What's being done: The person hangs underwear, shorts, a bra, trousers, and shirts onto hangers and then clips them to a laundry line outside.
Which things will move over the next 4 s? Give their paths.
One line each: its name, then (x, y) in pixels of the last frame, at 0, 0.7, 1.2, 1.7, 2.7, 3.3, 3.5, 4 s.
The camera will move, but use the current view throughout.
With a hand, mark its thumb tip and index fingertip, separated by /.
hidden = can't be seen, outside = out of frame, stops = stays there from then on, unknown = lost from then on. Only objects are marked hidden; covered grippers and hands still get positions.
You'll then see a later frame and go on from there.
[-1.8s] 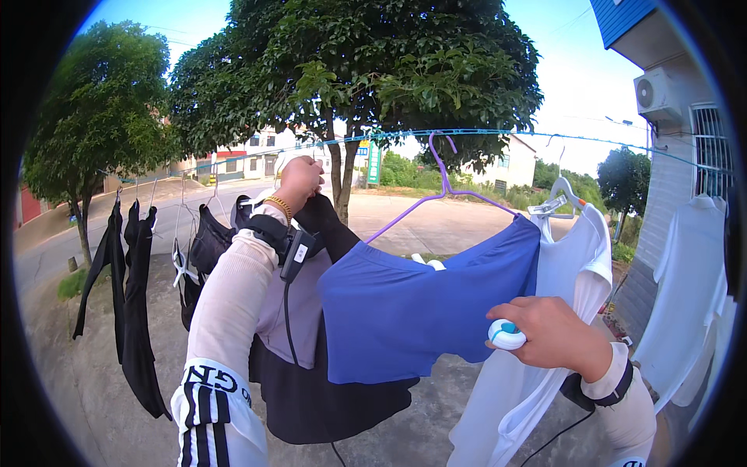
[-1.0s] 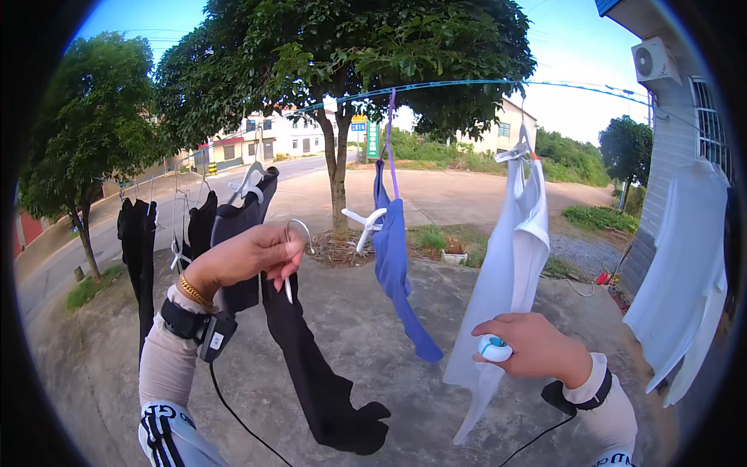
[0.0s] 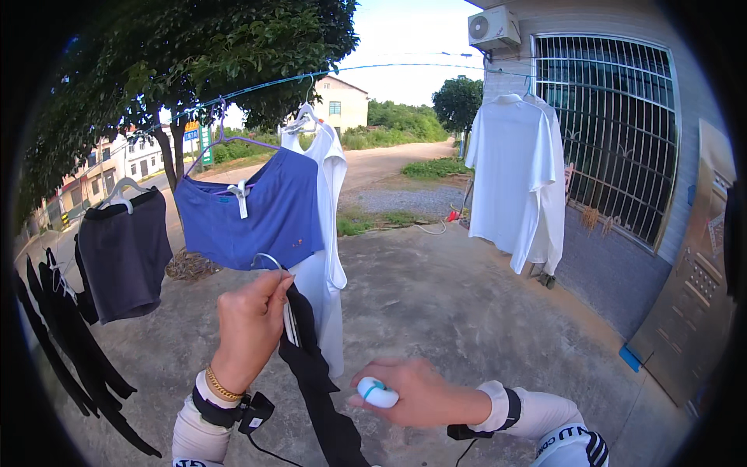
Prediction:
black shirt on white hanger: (317, 391) (388, 337) (366, 300) (318, 312) (401, 238) (380, 254) (384, 252) (404, 259)
white sleeveless top on hanger: (321, 251) (321, 251) (330, 209) (333, 189) (448, 168) stops
white and teal clip: (377, 392) (401, 287) (312, 97) (372, 99) (409, 197) (392, 212) (398, 213) (430, 238)
left hand: (282, 283)/(282, 280) (353, 273)/(351, 273) (305, 263)/(300, 269) (307, 246)/(304, 245) (394, 158)/(390, 170) (383, 161)/(374, 162) (377, 194)/(376, 181) (387, 195)/(367, 197)
right hand: (358, 399)/(363, 387) (394, 289)/(395, 280) (310, 112)/(309, 109) (380, 108)/(378, 104) (398, 207)/(403, 209) (387, 217)/(390, 212) (392, 221)/(393, 215) (436, 242)/(418, 230)

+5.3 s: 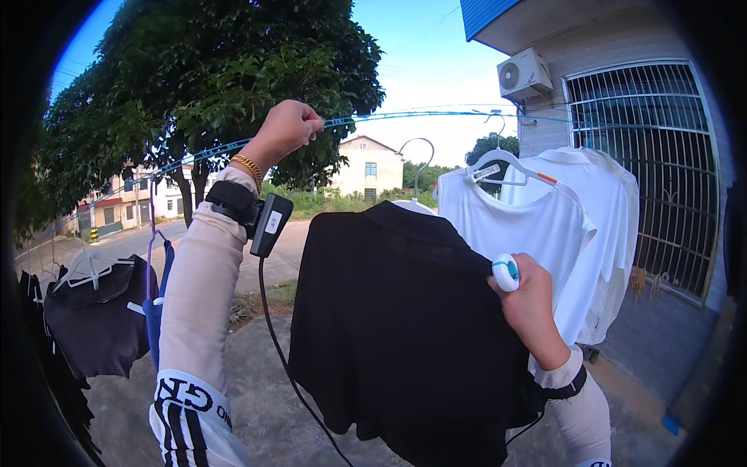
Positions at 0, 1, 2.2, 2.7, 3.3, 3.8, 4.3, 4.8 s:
black shirt on white hanger: (403, 333) (376, 299) (372, 292) (392, 302) (378, 294) (360, 304) (371, 308) (379, 307)
white and teal clip: (505, 272) (439, 211) (442, 211) (444, 219) (446, 223) (432, 223) (447, 227) (454, 224)
left hand: (326, 127)/(319, 132) (340, 135)/(329, 142) (335, 136)/(326, 142) (333, 135)/(325, 142) (332, 136)/(326, 142) (328, 133)/(322, 140) (336, 130)/(330, 138) (341, 130)/(333, 135)
right hand: (489, 274)/(499, 267) (459, 219)/(456, 208) (462, 219)/(461, 208) (467, 227)/(466, 216) (463, 230)/(462, 218) (454, 233)/(452, 221) (464, 235)/(462, 223) (471, 234)/(469, 224)

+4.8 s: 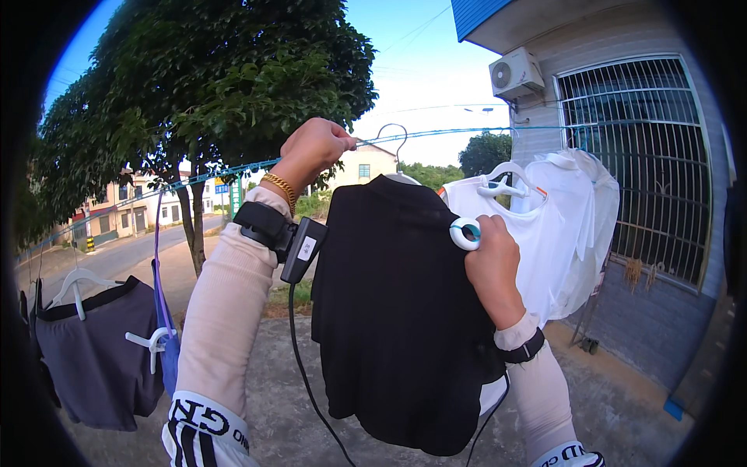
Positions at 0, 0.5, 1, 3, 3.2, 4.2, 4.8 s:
black shirt on white hanger: (397, 313) (404, 321) (366, 340) (353, 317) (357, 322) (377, 358) (377, 358)
white and teal clip: (465, 233) (457, 245) (409, 182) (398, 153) (394, 162) (462, 347) outside
left hand: (355, 144)/(346, 148) (362, 143)/(355, 154) (358, 164)/(355, 166) (356, 168)/(353, 168) (351, 172)/(352, 170) (304, 242)/(300, 237) outside
right hand: (480, 242)/(478, 233) (469, 255)/(467, 246) (393, 204)/(403, 200) (369, 161)/(371, 171) (368, 176)/(373, 179) (430, 358)/(438, 345) outside

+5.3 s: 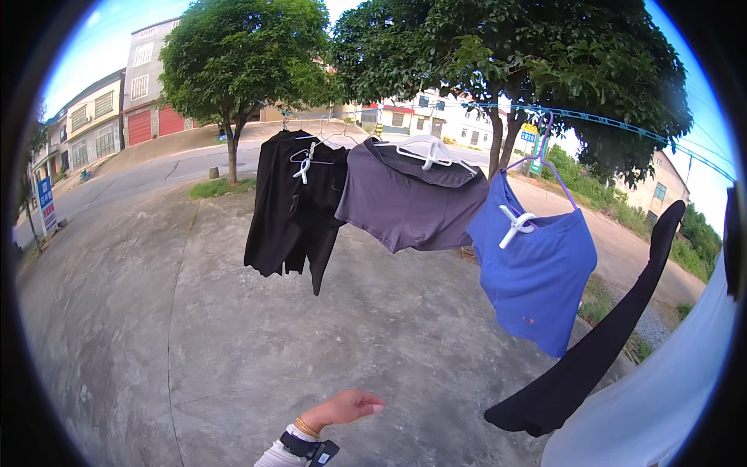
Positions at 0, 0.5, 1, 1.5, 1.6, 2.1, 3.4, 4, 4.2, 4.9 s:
left hand: (380, 409)/(381, 406) (353, 410)/(357, 408) (336, 430)/(341, 422) (316, 329)/(292, 286) (338, 326)/(316, 282) (435, 354)/(422, 301) unknown

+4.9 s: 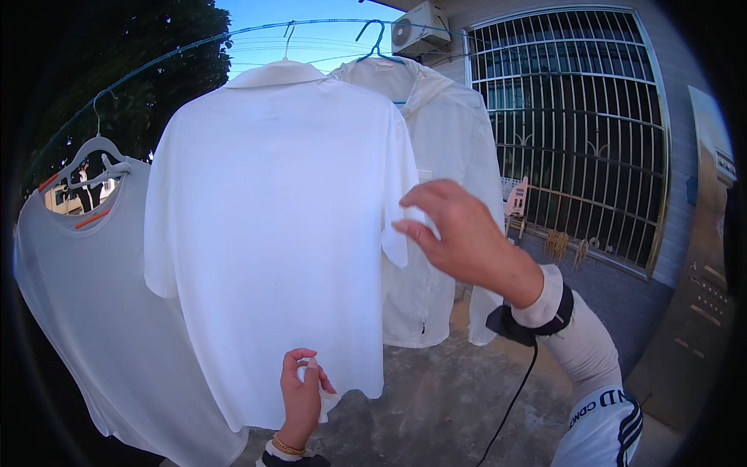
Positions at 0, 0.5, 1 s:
white hooded jacket on blue hanger: (441, 175) (435, 206) (419, 172)
left hand: (319, 362)/(319, 353) (309, 276)/(293, 251) (283, 277)/(265, 254)
right hand: (411, 231)/(418, 212) (451, 91)/(450, 88) (490, 77)/(487, 78)

